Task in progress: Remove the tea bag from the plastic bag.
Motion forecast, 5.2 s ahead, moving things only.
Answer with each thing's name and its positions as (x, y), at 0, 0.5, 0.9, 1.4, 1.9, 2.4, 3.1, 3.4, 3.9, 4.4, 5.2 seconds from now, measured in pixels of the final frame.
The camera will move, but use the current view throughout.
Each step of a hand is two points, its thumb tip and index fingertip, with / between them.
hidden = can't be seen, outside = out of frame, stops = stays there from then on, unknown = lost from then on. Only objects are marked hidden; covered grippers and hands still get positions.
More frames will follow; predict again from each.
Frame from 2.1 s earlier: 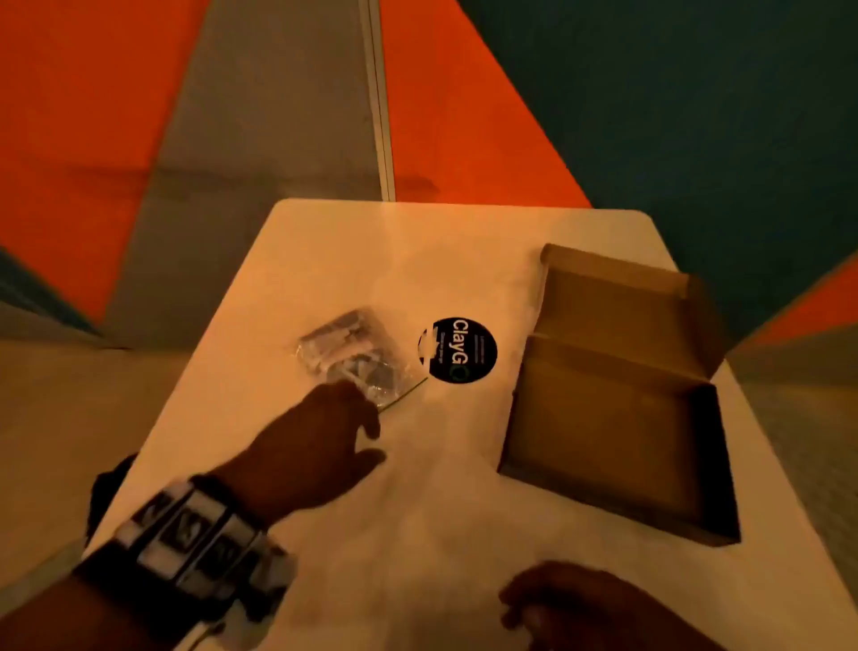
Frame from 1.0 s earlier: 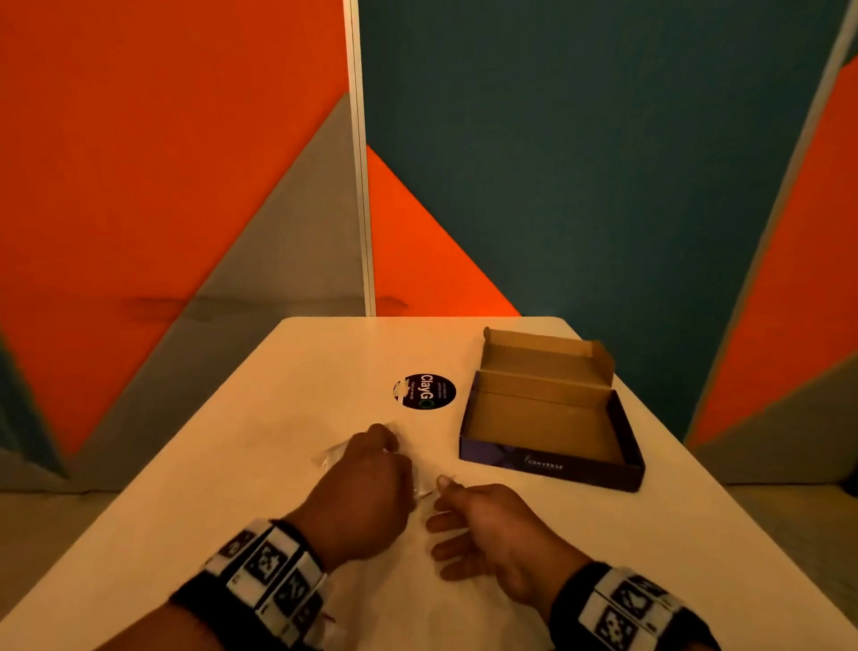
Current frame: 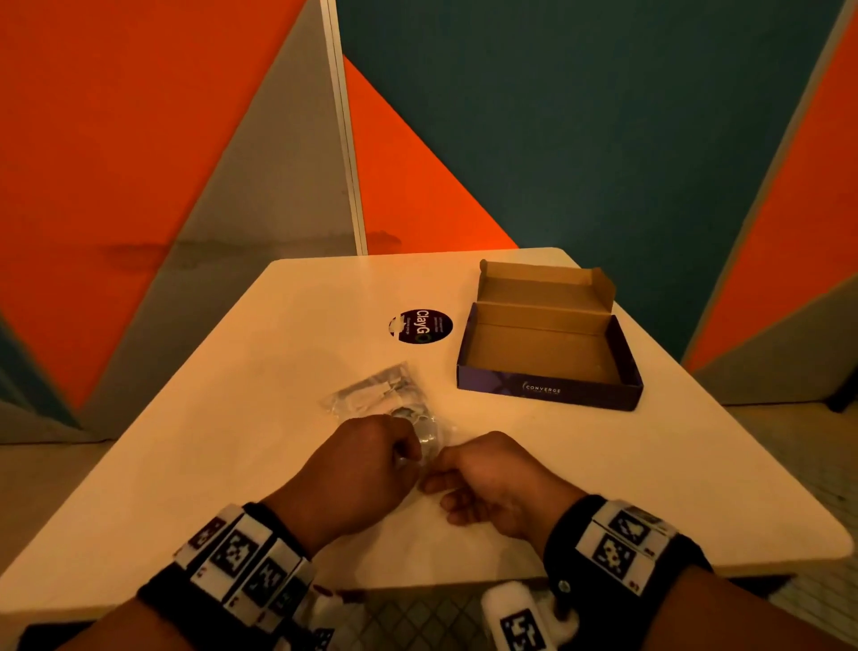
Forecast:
clear plastic zip bag: (395, 405) (402, 402) (416, 400) (398, 424) (398, 447) (398, 447) (390, 440) (389, 438) (386, 430) (394, 399) (394, 399)
white tea bag: hidden hidden hidden hidden hidden (428, 425) (427, 436) (436, 430) (457, 414) (457, 397) (361, 345)
left hand: (418, 461)/(424, 458) (414, 441)/(410, 446) (413, 411)/(399, 424) (386, 388)/(380, 398) (413, 401)/(407, 411) (413, 406)/(405, 417) (399, 405)/(395, 413) (398, 400)/(391, 411) (404, 418)/(389, 416) (441, 403)/(413, 392) (371, 331)/(344, 331)
right hand: (431, 462)/(421, 477) (427, 428)/(422, 445) (423, 410)/(430, 432) (439, 436)/(448, 451) (413, 436)/(417, 412) (428, 437)/(438, 436) (430, 432)/(428, 414) (443, 422)/(444, 401) (463, 410)/(467, 382) (478, 387)/(480, 355) (484, 379)/(492, 355)

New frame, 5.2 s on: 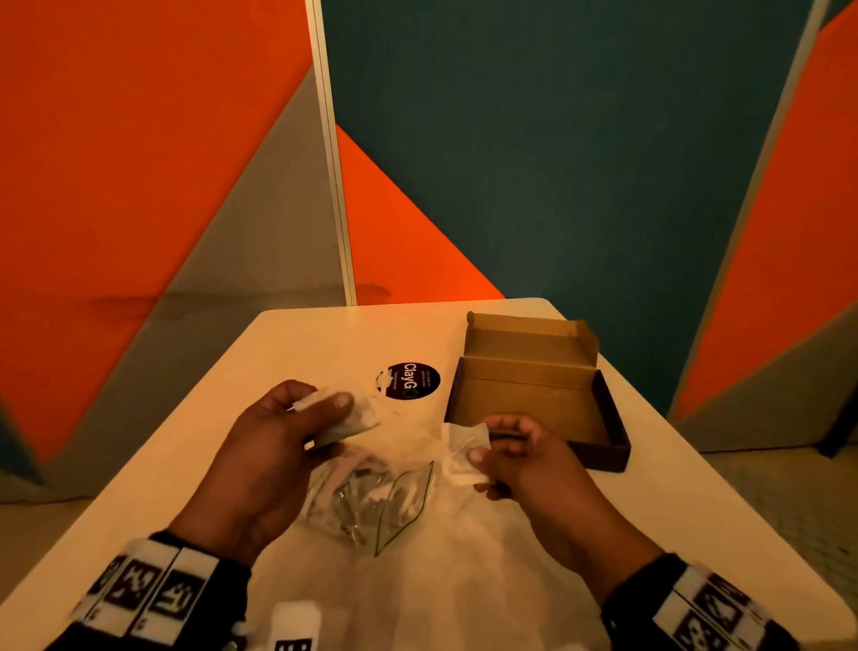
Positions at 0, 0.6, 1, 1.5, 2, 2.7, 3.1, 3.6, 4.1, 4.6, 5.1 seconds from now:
white tea bag: (343, 416) (427, 483) (414, 469) (346, 415) (395, 470) (407, 450) (389, 452) (404, 484) (355, 427) (403, 465) (369, 424)
left hand: (352, 404)/(325, 403) (441, 492)/(434, 467) (415, 469)/(394, 470) (348, 408)/(355, 399) (388, 450)/(396, 448) (398, 439)/(409, 433) (379, 441)/(380, 439) (416, 466)/(415, 468) (357, 403)/(361, 414) (413, 441)/(404, 454) (361, 407)/(363, 408)
right hand: (469, 448)/(476, 422) (422, 471)/(418, 430) (434, 467)/(427, 455) (466, 487)/(452, 486) (438, 479)/(421, 483) (438, 432)/(425, 394) (470, 432)/(443, 430) (415, 464)/(405, 464) (457, 469)/(454, 475) (401, 435)/(388, 432) (455, 456)/(451, 464)

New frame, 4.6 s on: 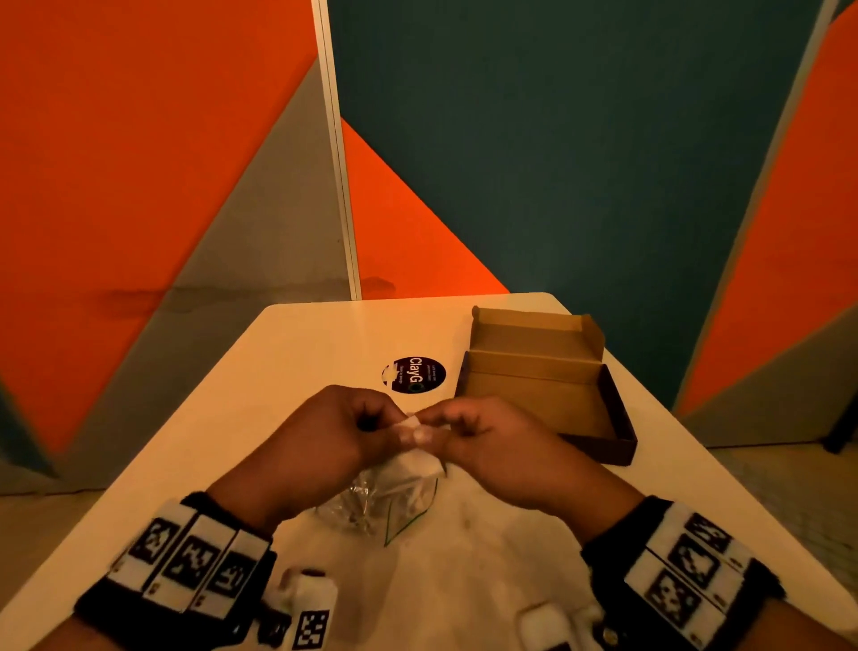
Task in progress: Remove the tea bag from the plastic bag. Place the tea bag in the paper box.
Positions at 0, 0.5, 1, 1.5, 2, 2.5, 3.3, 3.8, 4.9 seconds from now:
clear plastic zip bag: (373, 502) (373, 502) (373, 502) (373, 502) (373, 502) (373, 502) (373, 502) (373, 502) (351, 464)
white tea bag: (413, 456) (379, 417) (397, 410) (399, 405) (439, 422) (447, 421) (496, 351) (479, 365) (483, 363)
left hand: (423, 432)/(414, 445) (371, 399)/(373, 400) (397, 396)/(389, 388) (391, 388)/(408, 381) (427, 403)/(422, 401) (435, 406)/(428, 407) (375, 474)/(378, 438) (372, 460)/(380, 430) (373, 465)/(378, 439)
right hand: (411, 427)/(398, 424) (463, 449)/(459, 456) (442, 458)/(440, 465) (439, 467)/(430, 467) (432, 414)/(430, 385) (451, 412)/(446, 394) (500, 342)/(502, 336) (481, 363)/(483, 357) (420, 448)/(416, 456)

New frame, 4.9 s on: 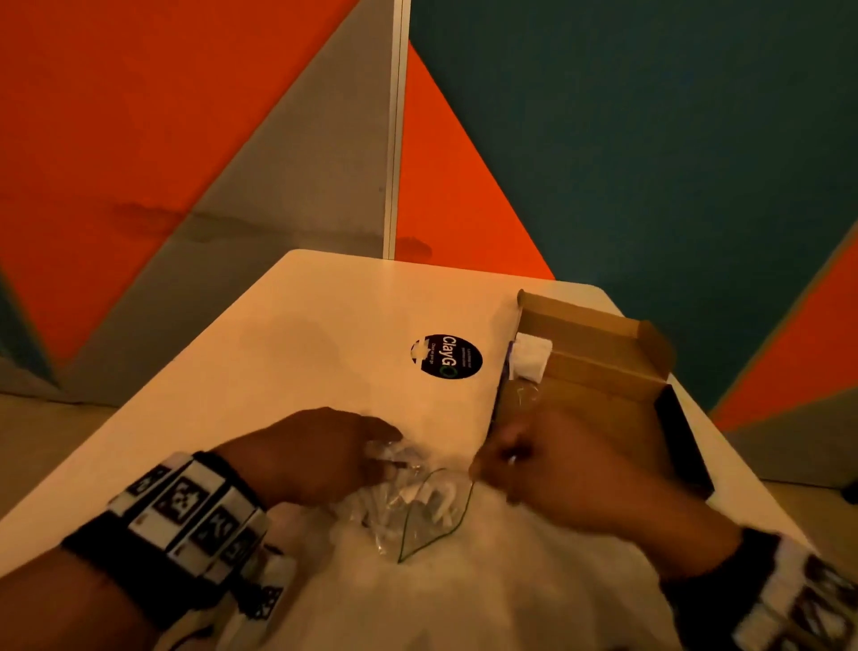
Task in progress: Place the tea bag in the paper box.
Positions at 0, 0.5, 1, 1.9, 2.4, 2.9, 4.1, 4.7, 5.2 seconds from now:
clear plastic zip bag: (405, 502) (400, 524) (401, 522) (457, 609) stops
white tea bag: hidden (432, 506) (436, 503) (502, 494) (476, 488) (465, 494) (450, 493) (431, 385) (489, 451)
left hand: (401, 464)/(407, 431) (402, 466)/(403, 437) (399, 469)/(400, 436) (516, 501)/(496, 439) (444, 479)/(449, 455) (446, 483)/(470, 466) (457, 467)/(459, 462) (475, 392)/(455, 367) (503, 453)/(477, 415)
right hand: (469, 464)/(461, 471) (458, 512)/(432, 484) (429, 501)/(420, 492) (494, 466)/(498, 459) (515, 466)/(519, 449) (503, 469)/(505, 458) (495, 472)/(480, 471) (488, 525)/(471, 526) (555, 414)/(562, 379)

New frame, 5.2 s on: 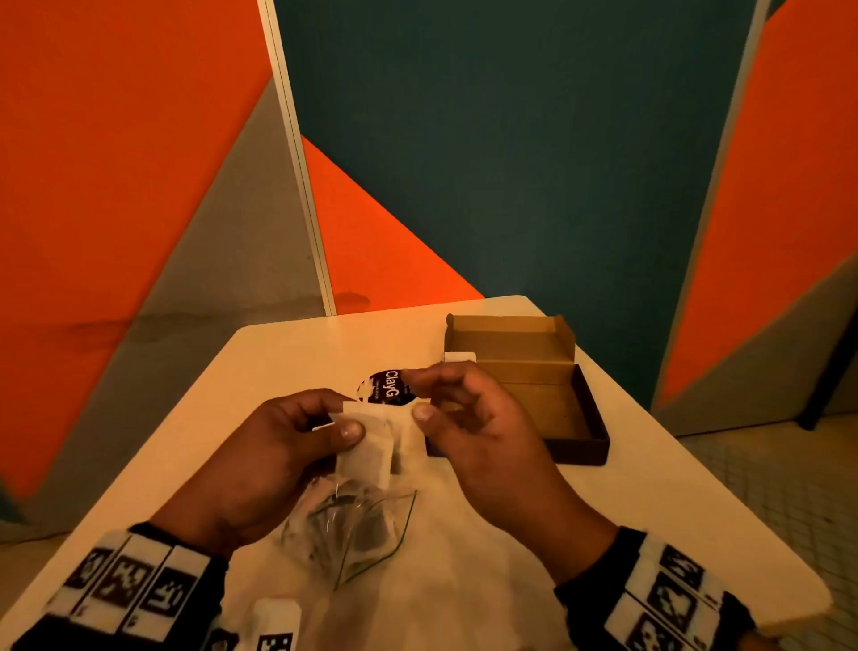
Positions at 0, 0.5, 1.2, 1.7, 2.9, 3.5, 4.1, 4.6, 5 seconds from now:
white tea bag: (370, 446) (386, 445) (378, 496) (364, 497) (386, 465) (393, 466) (405, 449) (464, 370) (457, 377)
left hand: (365, 441)/(369, 423) (367, 435)/(377, 425) (382, 468)/(377, 449) (368, 459)/(363, 459) (367, 438)/(365, 440) (377, 438)/(372, 442) (373, 438)/(370, 431) (363, 524)/(376, 468) unknown
right hand: (416, 407)/(410, 380) (403, 422)/(375, 397) (387, 466)/(375, 474) (402, 477)/(393, 474) (399, 453)/(386, 431) (401, 451)/(391, 401) (415, 429)/(412, 431) (469, 354)/(475, 350) (460, 371)/(466, 373)

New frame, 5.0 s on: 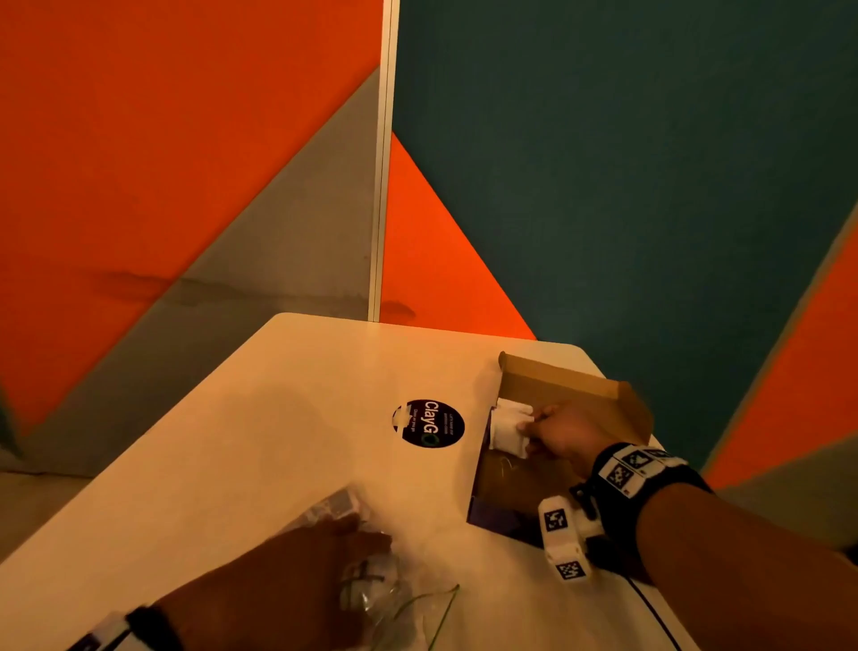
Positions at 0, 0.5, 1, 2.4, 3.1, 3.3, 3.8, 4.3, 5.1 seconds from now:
clear plastic zip bag: (375, 583) (375, 583) (375, 583) (365, 597) (370, 611) (371, 608) outside stops
white tea bag: hidden hidden hidden (405, 623) outside (465, 628) (496, 555) (467, 545) (441, 605)
right hand: (517, 426)/(522, 429) (512, 437)/(523, 432) (520, 440)/(531, 437) outside/(390, 619) outside/(420, 634) (462, 636)/(466, 606) (479, 559)/(482, 522) (510, 545)/(511, 527) (499, 543)/(482, 545)

